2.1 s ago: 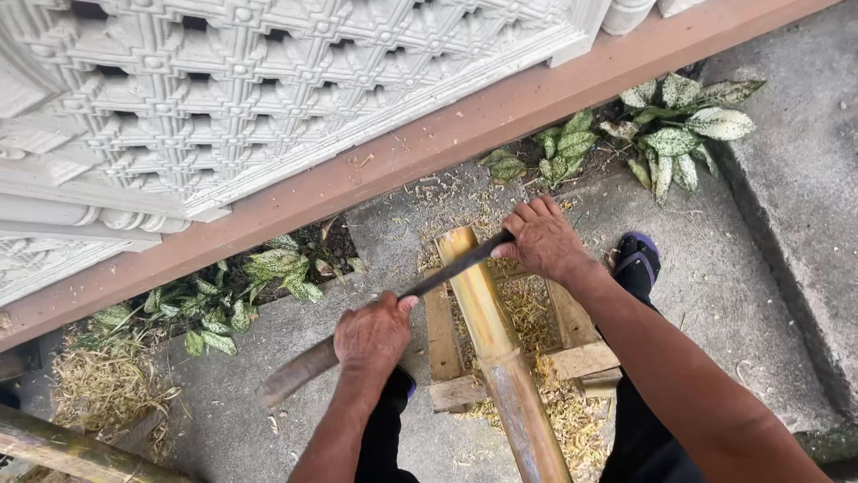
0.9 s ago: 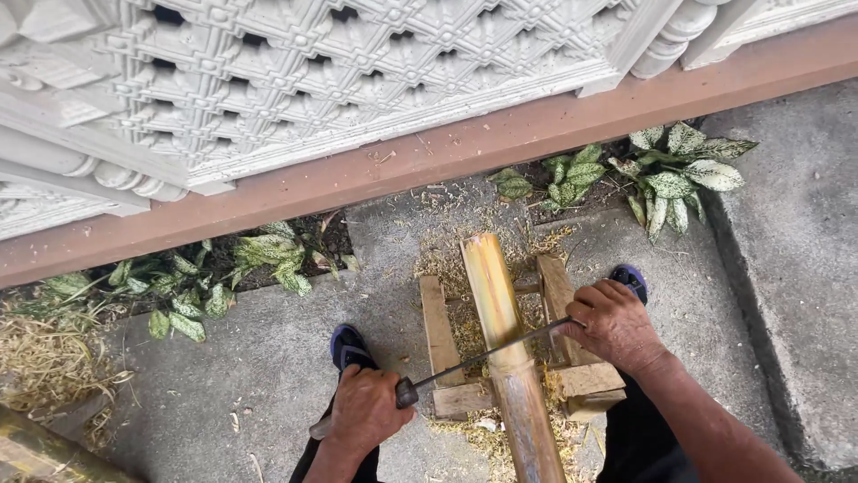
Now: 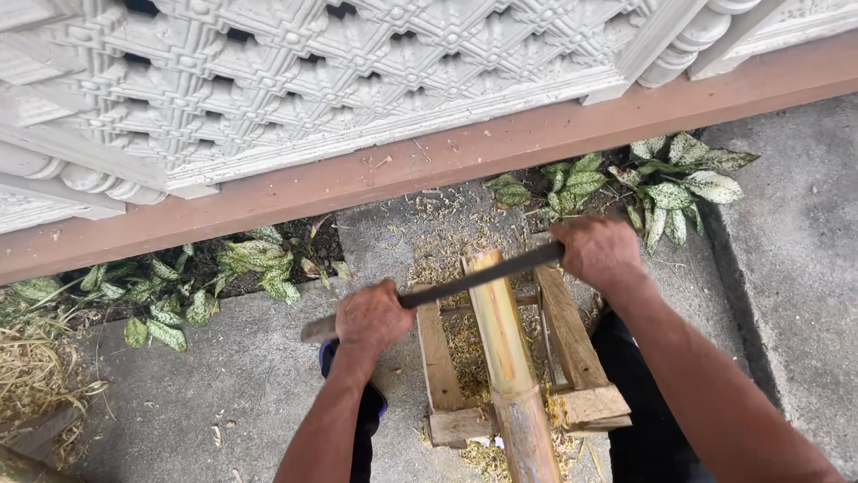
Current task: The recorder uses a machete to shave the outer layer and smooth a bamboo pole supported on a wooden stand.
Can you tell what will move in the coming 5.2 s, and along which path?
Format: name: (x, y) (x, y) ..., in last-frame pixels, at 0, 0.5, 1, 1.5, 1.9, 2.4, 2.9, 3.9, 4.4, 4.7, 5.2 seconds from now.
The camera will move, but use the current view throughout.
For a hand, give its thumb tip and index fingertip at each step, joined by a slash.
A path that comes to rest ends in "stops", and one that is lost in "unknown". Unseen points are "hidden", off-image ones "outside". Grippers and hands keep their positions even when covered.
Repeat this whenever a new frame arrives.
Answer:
machete with dark blade and wooden handle: (449, 288) (448, 287) (453, 288) (448, 247) (454, 287) (450, 285) (449, 269) (450, 272) (451, 269) (458, 283) (467, 312)
left hand: (412, 307)/(391, 308) (417, 297)/(391, 305) (418, 301)/(397, 300) (422, 281)/(395, 276) (421, 299)/(400, 301) (422, 300)/(403, 301) (420, 289)/(403, 290) (423, 289)/(411, 289) (423, 293)/(407, 292) (428, 290)/(407, 290) (438, 325)/(426, 323)
right hand: (559, 238)/(560, 237) (566, 238)/(563, 234) (572, 245)/(564, 233) (568, 226)/(569, 227) (558, 242)/(571, 246) (554, 238)/(571, 243) (554, 219)/(568, 227) (558, 219)/(575, 231) (564, 225)/(569, 225) (572, 240)/(581, 243) (571, 261)/(587, 264)

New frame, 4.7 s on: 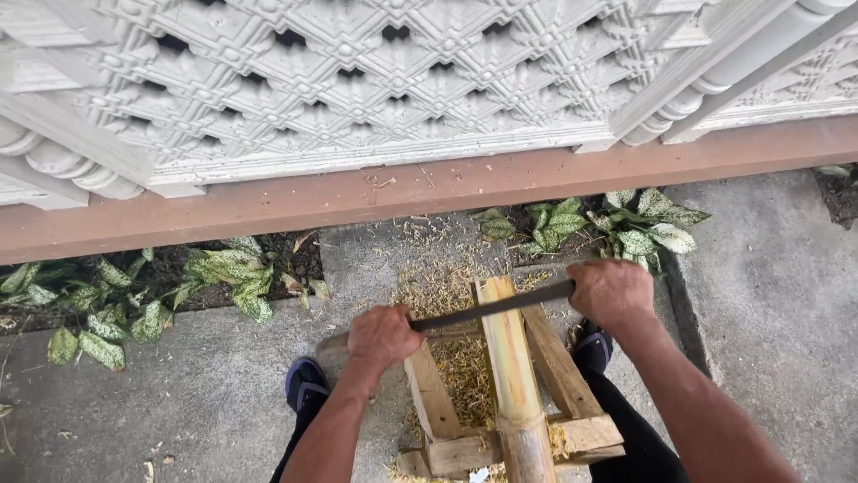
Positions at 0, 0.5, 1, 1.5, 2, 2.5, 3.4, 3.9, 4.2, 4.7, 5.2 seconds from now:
machete with dark blade and wooden handle: (460, 317) (468, 346) (463, 327) (458, 305) (453, 306) (465, 327) (458, 311) (461, 329) (455, 311) (462, 302) (459, 288)
left hand: (428, 323)/(404, 323) (433, 360)/(419, 358) (430, 343)/(419, 339) (432, 323)/(421, 323) (435, 330)/(427, 332) (439, 349)/(429, 337) (420, 327)/(401, 326) (424, 343)/(402, 331) (425, 333)/(403, 334) (430, 317)/(410, 316) (424, 309)/(408, 308)
right hand: (572, 280)/(577, 283) (574, 299)/(586, 303) (560, 279)/(577, 284) (544, 268)/(569, 271) (541, 255)/(561, 255) (566, 289)/(583, 285) (568, 269)/(577, 273) (579, 294)/(583, 298) (561, 264)/(572, 268) (575, 253)/(580, 266) (572, 246)/(577, 254)

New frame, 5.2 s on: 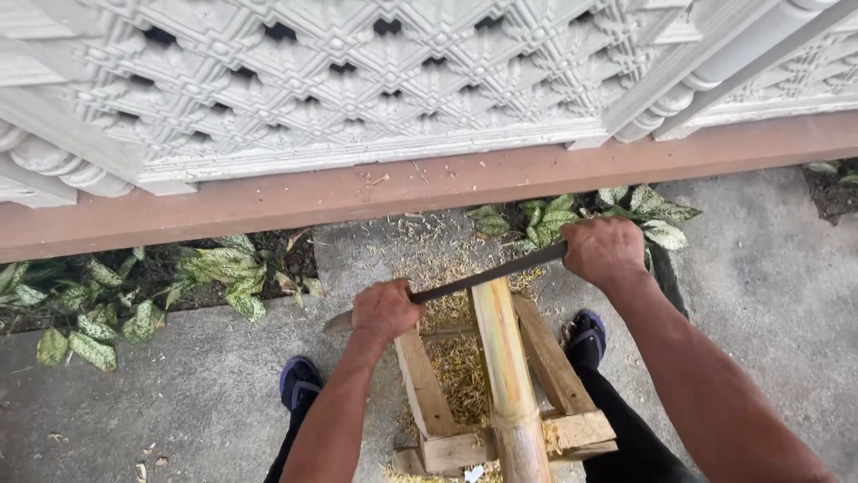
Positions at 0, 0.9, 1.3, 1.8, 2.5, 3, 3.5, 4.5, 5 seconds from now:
machete with dark blade and wooden handle: (459, 284) (462, 323) (462, 325) (461, 314) (437, 285) (421, 374) (419, 402) (410, 397) (400, 407)
left hand: (423, 305)/(407, 304) (432, 339)/(414, 339) (431, 348)/(416, 339) (430, 337)/(419, 334) (414, 328)/(391, 326) (436, 444)/(427, 454) (456, 464)/(450, 470) (459, 449)/(464, 456) (456, 460)/(458, 466)
right hand: (571, 242)/(576, 251) (576, 277)/(588, 288) (571, 272)/(573, 271) (553, 258)/(566, 261) (530, 207)/(520, 174) (498, 381)/(480, 339) (531, 448)/(525, 430) (501, 376)/(506, 370) (472, 321)/(475, 317)

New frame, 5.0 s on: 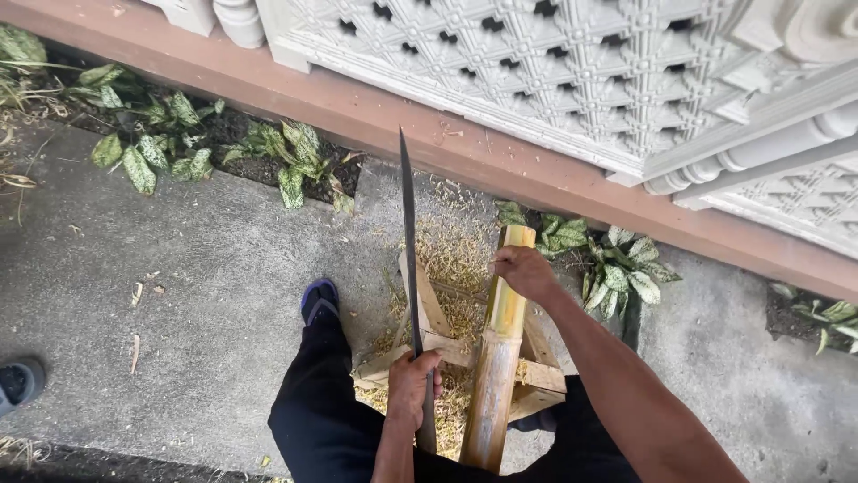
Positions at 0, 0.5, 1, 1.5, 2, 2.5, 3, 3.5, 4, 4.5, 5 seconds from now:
machete with dark blade and wooden handle: (413, 298) (405, 294) (420, 309) (462, 301) (486, 313) (485, 289) (481, 267) (480, 252) (478, 250) (475, 264) (472, 274)
left hand: (438, 354)/(435, 363) (440, 335)/(440, 350) (444, 329)/(446, 351) (469, 343)/(461, 354) (461, 324)/(441, 310) (459, 275)/(441, 272) (454, 253)/(438, 254) (451, 236)/(446, 228) (452, 235)/(442, 233) (437, 253)/(432, 247) (441, 266)/(426, 266)
right hand: (494, 265)/(496, 267) (526, 311)/(541, 291) (512, 404)/(514, 355) (527, 391)/(525, 359) (568, 321)/(571, 295) (558, 308)/(557, 299) (555, 291)/(556, 281) (552, 287)/(549, 278) (542, 282)/(547, 278) (551, 282)/(552, 278) (539, 297)/(555, 280)

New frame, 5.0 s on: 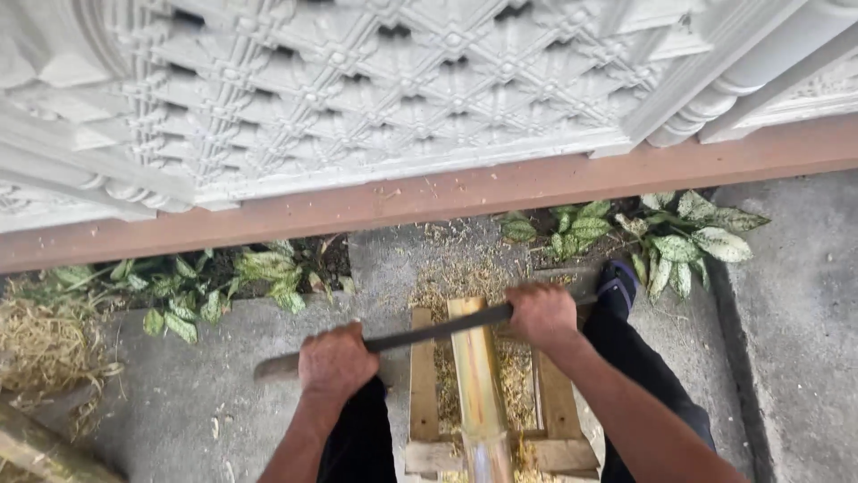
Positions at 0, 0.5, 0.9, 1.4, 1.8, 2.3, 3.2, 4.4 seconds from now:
machete with dark blade and wooden handle: (409, 337) (416, 318) (421, 326) (418, 319) (422, 329) (424, 312) (432, 334) (425, 355)
left hand: (369, 346)/(356, 351) (375, 330)/(358, 328) (377, 338)/(361, 342) (374, 337)/(362, 331) (383, 340)/(365, 344) (380, 328)/(367, 322) (382, 347)/(368, 345) (379, 327)/(366, 328)
right hand: (500, 326)/(515, 296) (514, 297)/(518, 292) (513, 289)/(516, 280) (520, 284)/(518, 282) (518, 293)/(518, 285) (522, 300)/(526, 296) (512, 303)/(522, 293) (515, 268)/(520, 264)

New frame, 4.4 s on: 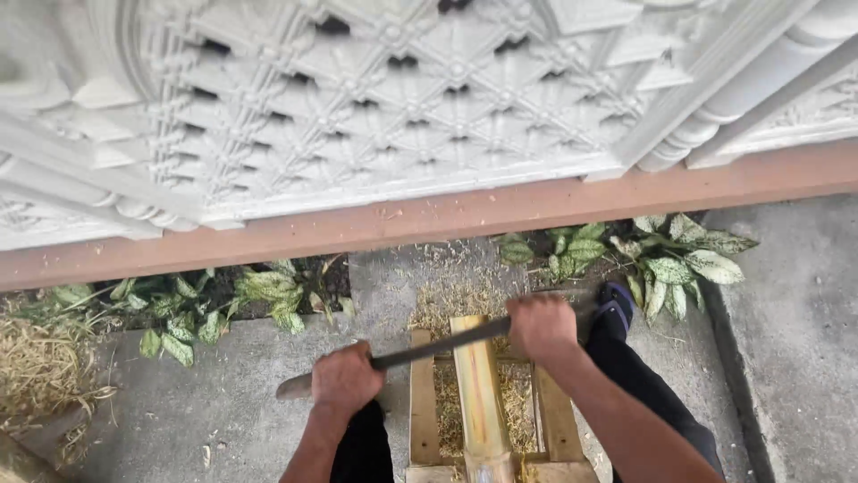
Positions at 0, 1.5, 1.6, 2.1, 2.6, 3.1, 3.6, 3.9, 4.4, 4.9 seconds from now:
machete with dark blade and wooden handle: (418, 353) (419, 318) (415, 311) (425, 320) (419, 314) (423, 317) (380, 402) (376, 426) (378, 450) (366, 450)
left hand: (374, 326)/(362, 326) (372, 332)/(365, 329) (372, 326)/(364, 323) (386, 335)/(371, 342) (389, 327)/(374, 324) (401, 349)/(388, 351) (428, 452)/(431, 459) (416, 445)/(424, 452) (404, 456)/(415, 467) (395, 474)/outside
right hand: (506, 270)/(512, 266) (507, 283)/(512, 267) (510, 278)/(510, 276) (512, 272)/(509, 267) (498, 269)/(505, 267) (509, 244)/(483, 210) (469, 375)/(468, 331) (489, 467)/(491, 416) outside/(484, 448) outside/(471, 472)

